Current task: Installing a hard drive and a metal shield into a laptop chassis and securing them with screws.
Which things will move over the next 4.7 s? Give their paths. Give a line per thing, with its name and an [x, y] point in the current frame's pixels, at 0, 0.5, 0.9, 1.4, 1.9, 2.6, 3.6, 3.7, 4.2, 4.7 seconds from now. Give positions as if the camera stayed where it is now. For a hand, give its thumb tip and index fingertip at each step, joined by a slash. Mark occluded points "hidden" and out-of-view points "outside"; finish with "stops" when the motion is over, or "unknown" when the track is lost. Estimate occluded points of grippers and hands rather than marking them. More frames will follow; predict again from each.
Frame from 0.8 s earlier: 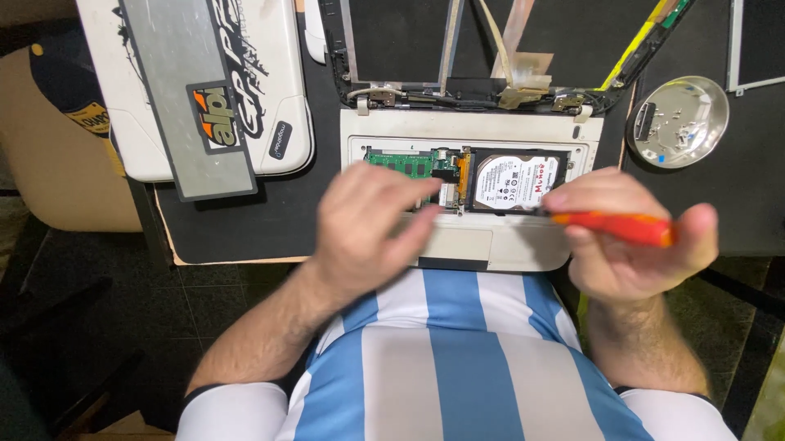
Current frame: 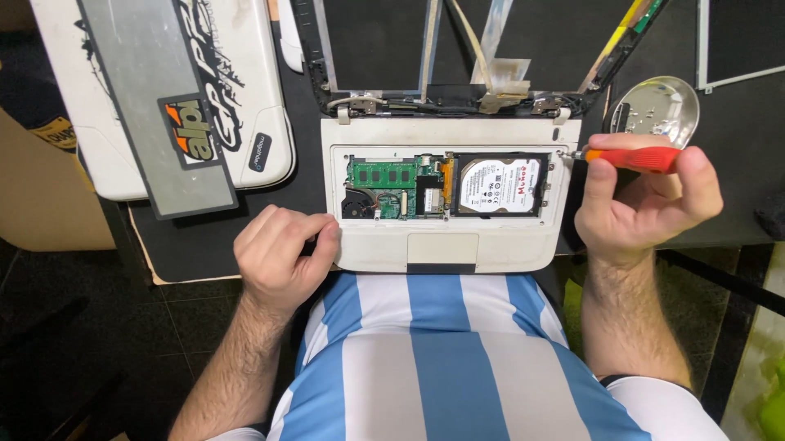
red-orange screwdriver: [623, 158] [610, 154] [612, 154] [608, 156] [605, 157] [606, 156] [610, 160] [603, 152] [584, 156] [578, 155]
right hand: [603, 160]/[684, 154] [593, 155]/[658, 150] [592, 156]/[656, 153] [590, 158]/[661, 157] [593, 155]/[652, 160] [583, 147]/[652, 154] [598, 147]/[638, 146] [588, 142]/[618, 143] [580, 165]/[650, 175] [595, 165]/[631, 161]

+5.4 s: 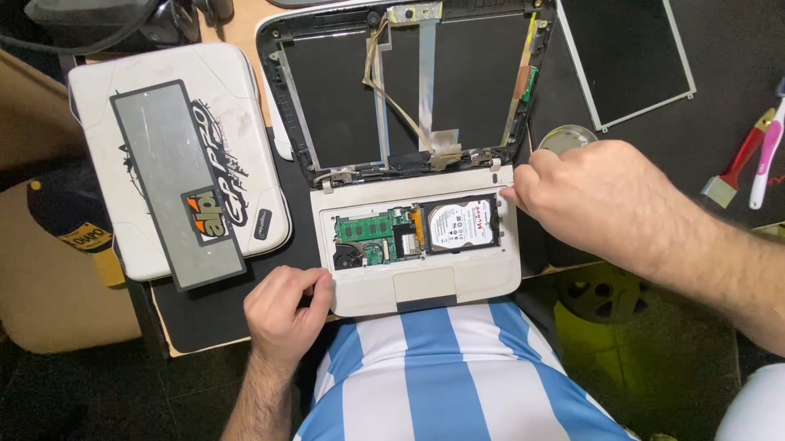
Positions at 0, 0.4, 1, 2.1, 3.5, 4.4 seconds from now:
gray metal shield plate with black border: [177, 184] [177, 184] [177, 184] [177, 184] [163, 200] [300, 261]
left hand: [323, 272]/[324, 279] [322, 271]/[324, 279] [324, 270]/[323, 271] [323, 263]/[320, 264] [238, 270]/[149, 240] [256, 332]/[202, 288]
right hand: [511, 190]/[556, 200] [514, 189]/[553, 192] [548, 195]/[538, 202] [515, 185]/[539, 189] [550, 218]/[558, 217] [517, 253]/[524, 232]

